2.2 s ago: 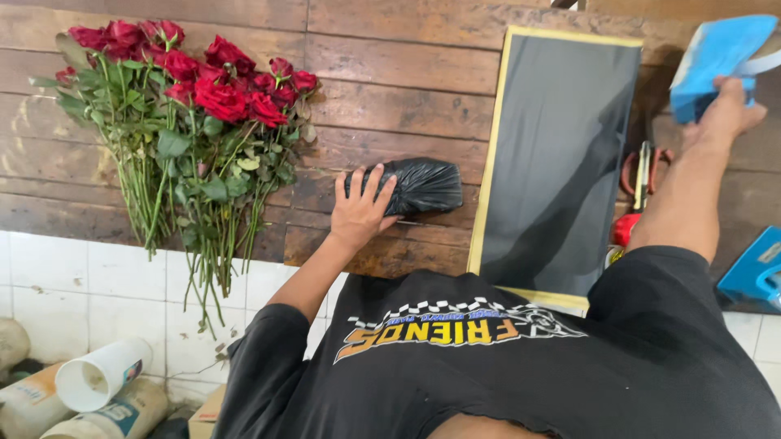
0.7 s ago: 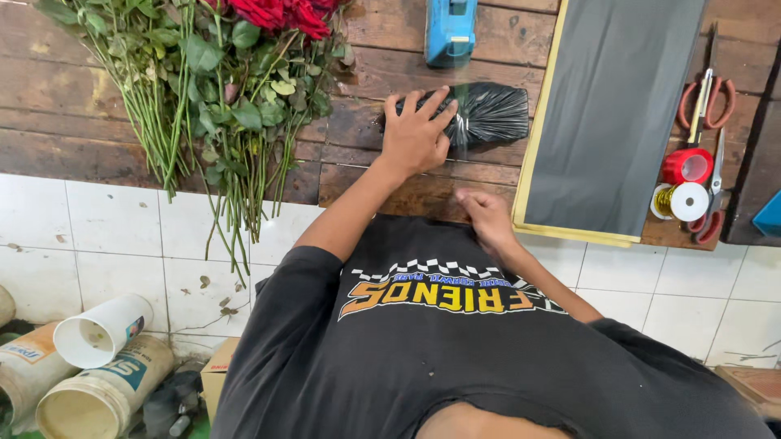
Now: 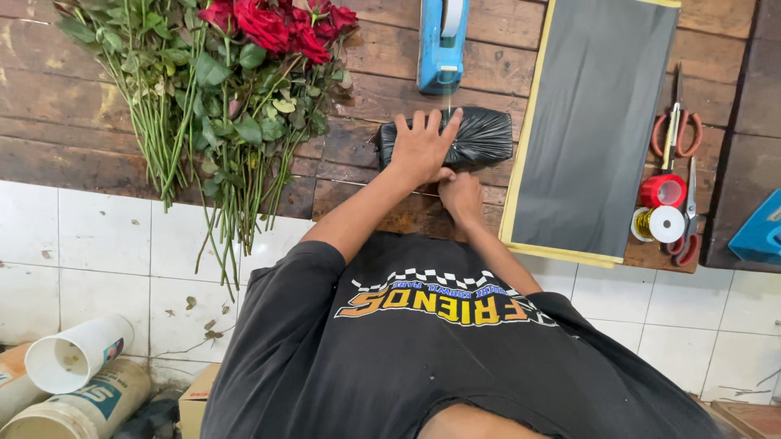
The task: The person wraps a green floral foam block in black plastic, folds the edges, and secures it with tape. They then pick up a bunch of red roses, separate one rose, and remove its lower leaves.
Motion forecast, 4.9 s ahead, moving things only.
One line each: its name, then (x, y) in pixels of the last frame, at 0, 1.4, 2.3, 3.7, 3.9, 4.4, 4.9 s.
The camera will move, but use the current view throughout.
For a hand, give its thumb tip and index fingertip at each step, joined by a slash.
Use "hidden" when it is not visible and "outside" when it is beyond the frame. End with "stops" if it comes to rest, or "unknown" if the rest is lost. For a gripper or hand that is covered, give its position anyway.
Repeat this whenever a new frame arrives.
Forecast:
foam block wrapped in black plastic: (447, 139) (444, 218) (429, 140) (442, 135) (440, 131) (439, 139) (456, 121)
left hand: (454, 183)/(463, 115) (444, 223)/(470, 211) (398, 178)/(430, 107) (455, 169)/(447, 97) (457, 166)/(448, 91) (435, 176)/(428, 107) (434, 157)/(433, 110)
right hand: (444, 180)/(444, 196) (452, 46)/(458, 18) (445, 112)/(464, 80) (492, 79)/(490, 71) (443, 133)/(444, 112) (459, 17)/(471, 59) (458, 142)/(455, 146)

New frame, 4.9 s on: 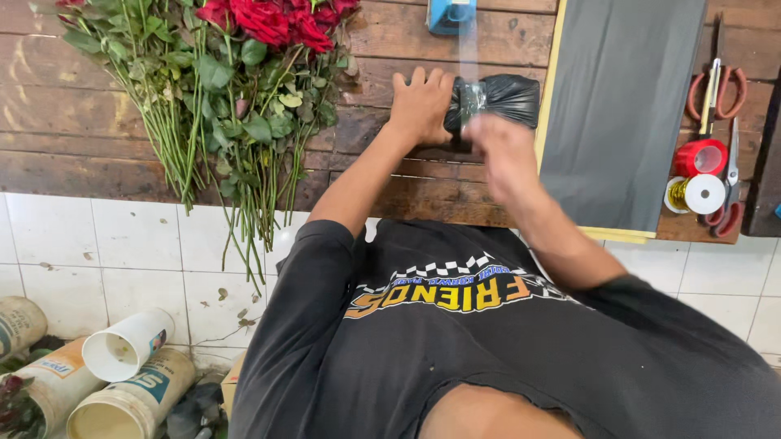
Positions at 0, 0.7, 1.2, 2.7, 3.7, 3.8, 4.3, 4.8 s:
foam block wrapped in black plastic: (469, 105) (466, 110) (476, 91) (442, 199) (467, 127) (466, 125) (464, 128) (461, 131)
left hand: (448, 145)/(444, 95) (458, 153)/(480, 86) (462, 127)/(494, 60) (439, 205)/(464, 191) (460, 158)/(480, 102) (459, 159)/(477, 102) (460, 155)/(466, 97) (445, 169)/(437, 112)
right hand: (472, 129)/(469, 134) (440, 164)/(439, 172) (454, 110)/(456, 104) (448, 55)/(442, 60) (462, 175)/(455, 181) (463, 175)/(457, 182) (459, 147)/(453, 163) (448, 184)/(447, 117)

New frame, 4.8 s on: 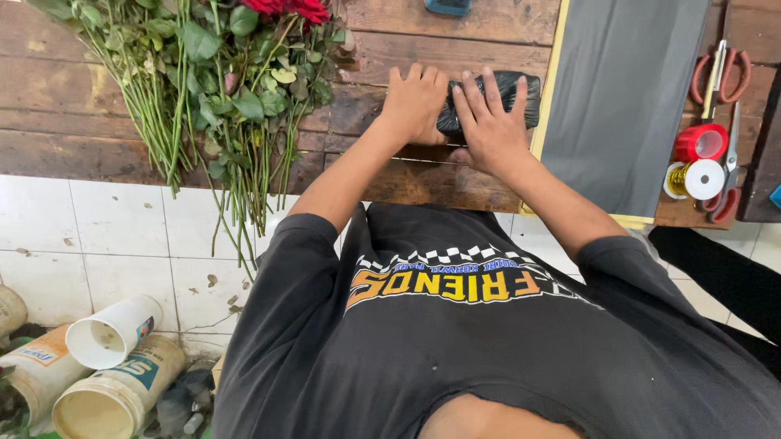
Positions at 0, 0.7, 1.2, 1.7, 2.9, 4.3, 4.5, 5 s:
foam block wrapped in black plastic: (469, 102) (465, 96) (470, 99) (471, 102) (496, 99) (473, 61) (479, 58) (485, 58)
bunch of red roses: (137, 67) (137, 67) (137, 67) (137, 67) (137, 67) (137, 67) (132, 52) (133, 54)
left hand: (450, 143)/(443, 81) (446, 144)/(442, 84) (460, 150)/(460, 81) (463, 141)/(463, 77) (483, 156)/(462, 67) (174, 123)/(138, 124) (187, 121)/(114, 119) (191, 135)/(113, 112)
right hand: (453, 159)/(455, 86) (456, 142)/(453, 70) (459, 147)/(474, 58) (467, 143)/(488, 59) (535, 92)/(491, 85) (448, 120)/(460, 85) (449, 115)/(466, 83) (453, 108)/(468, 86)

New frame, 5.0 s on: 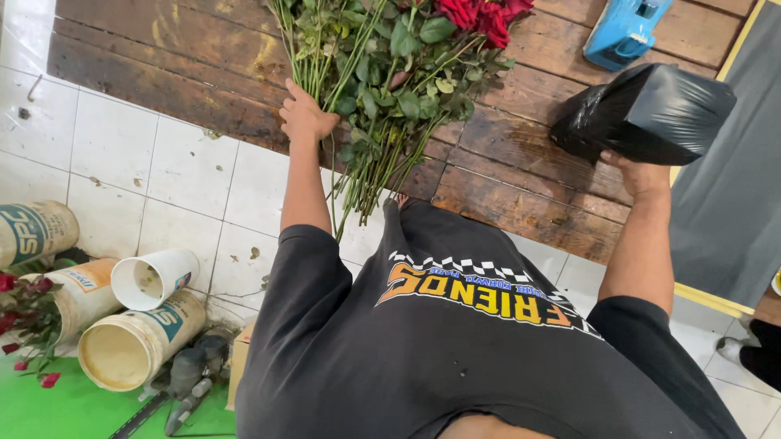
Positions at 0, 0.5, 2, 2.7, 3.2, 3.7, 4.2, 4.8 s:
bunch of red roses: (320, 39) (314, 25) outside (493, 46) (473, 126) (468, 137) (485, 91) (485, 91)
leafy bunch of red roses: (410, 83) (410, 83) (338, 47) (298, 47) stops
left hand: (342, 121)/(285, 84) (327, 119)/(286, 86) (319, 34)/outside (516, 169)/(498, 139) (514, 210)/(469, 190) (467, 183)/(438, 180) (459, 123)/(409, 82) (479, 122)/(467, 111)
right hand: (595, 154)/(617, 138) (560, 188)/(562, 187) (368, 58)/(372, 46) (515, 142)/(532, 117) (520, 193)/(533, 183) (525, 168)/(529, 169) (515, 182)/(521, 170) (500, 218)/(505, 206)

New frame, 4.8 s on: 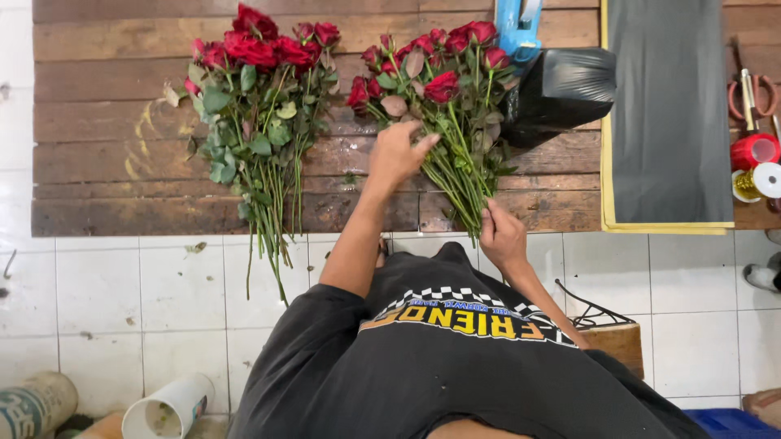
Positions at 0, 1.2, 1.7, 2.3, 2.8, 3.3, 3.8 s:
single red rose: (454, 124) (439, 175) (432, 179) (419, 188) (423, 187) (420, 184) (429, 184)
left hand: (434, 140)/(421, 136) (443, 170)/(443, 174) (430, 170)/(442, 166) (418, 174)/(429, 184) (434, 176)/(430, 180) (429, 171)/(424, 178) (437, 175)/(434, 180)
right hand: (483, 215)/(483, 203) (451, 164)/(458, 162) (454, 178)/(459, 157) (470, 205)/(475, 200) (432, 179)/(444, 163) (445, 177)/(451, 167) (446, 177)/(449, 183)

